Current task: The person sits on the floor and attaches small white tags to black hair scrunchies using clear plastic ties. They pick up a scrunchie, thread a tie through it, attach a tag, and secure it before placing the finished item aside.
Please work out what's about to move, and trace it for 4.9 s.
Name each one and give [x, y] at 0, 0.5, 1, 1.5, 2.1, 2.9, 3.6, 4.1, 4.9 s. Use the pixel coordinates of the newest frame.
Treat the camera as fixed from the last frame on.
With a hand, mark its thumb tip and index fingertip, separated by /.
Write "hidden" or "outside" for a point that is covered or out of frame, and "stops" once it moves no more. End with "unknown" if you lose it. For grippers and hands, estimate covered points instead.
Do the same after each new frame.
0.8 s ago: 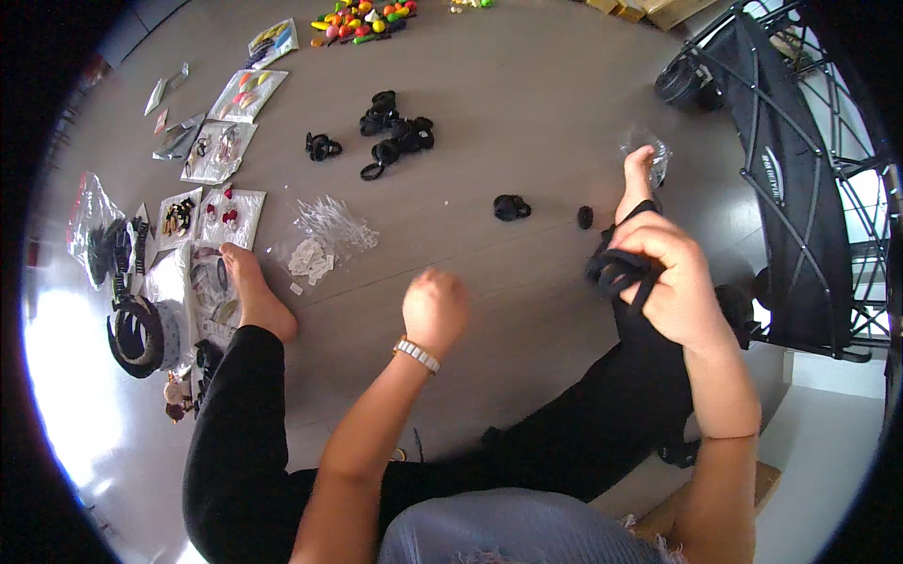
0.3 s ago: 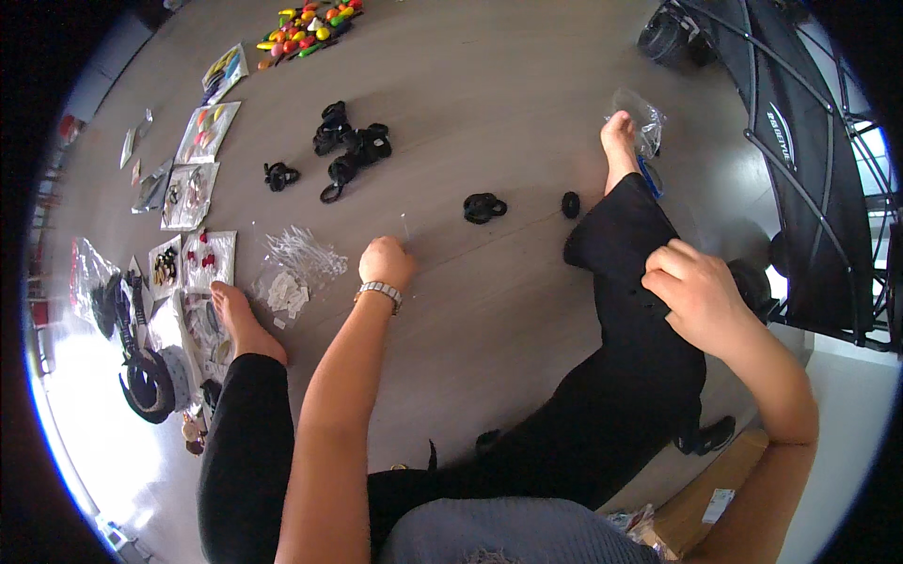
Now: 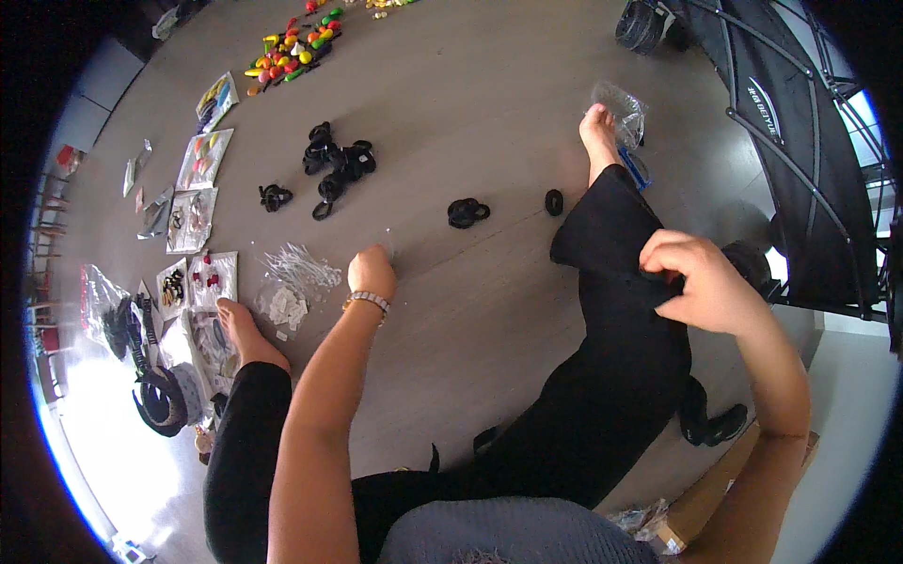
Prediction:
bunch of black hair scrunchies: [659, 281] [589, 237] [603, 229] [599, 229] [554, 227] [509, 309] [487, 352] [470, 349] [421, 313]
clear plastic tie: [391, 240] [391, 240] [391, 240] hidden hidden hidden [321, 308] [332, 362] hidden
left hand: [385, 267]/[381, 263] [404, 273]/[396, 272] [400, 273]/[395, 266] [411, 278]/[408, 276] [430, 249]/[429, 249] [307, 310]/[310, 267] [330, 296]/[338, 293] [366, 340]/[372, 331] [422, 383]/[387, 354]
right hand: [663, 300]/[658, 274] [583, 246]/[574, 232] [594, 237]/[585, 213] [588, 234]/[574, 210] [549, 231]/[532, 213] [481, 316]/[466, 315] [461, 374]/[443, 294] [450, 364]/[410, 274] [428, 319]/[365, 241]

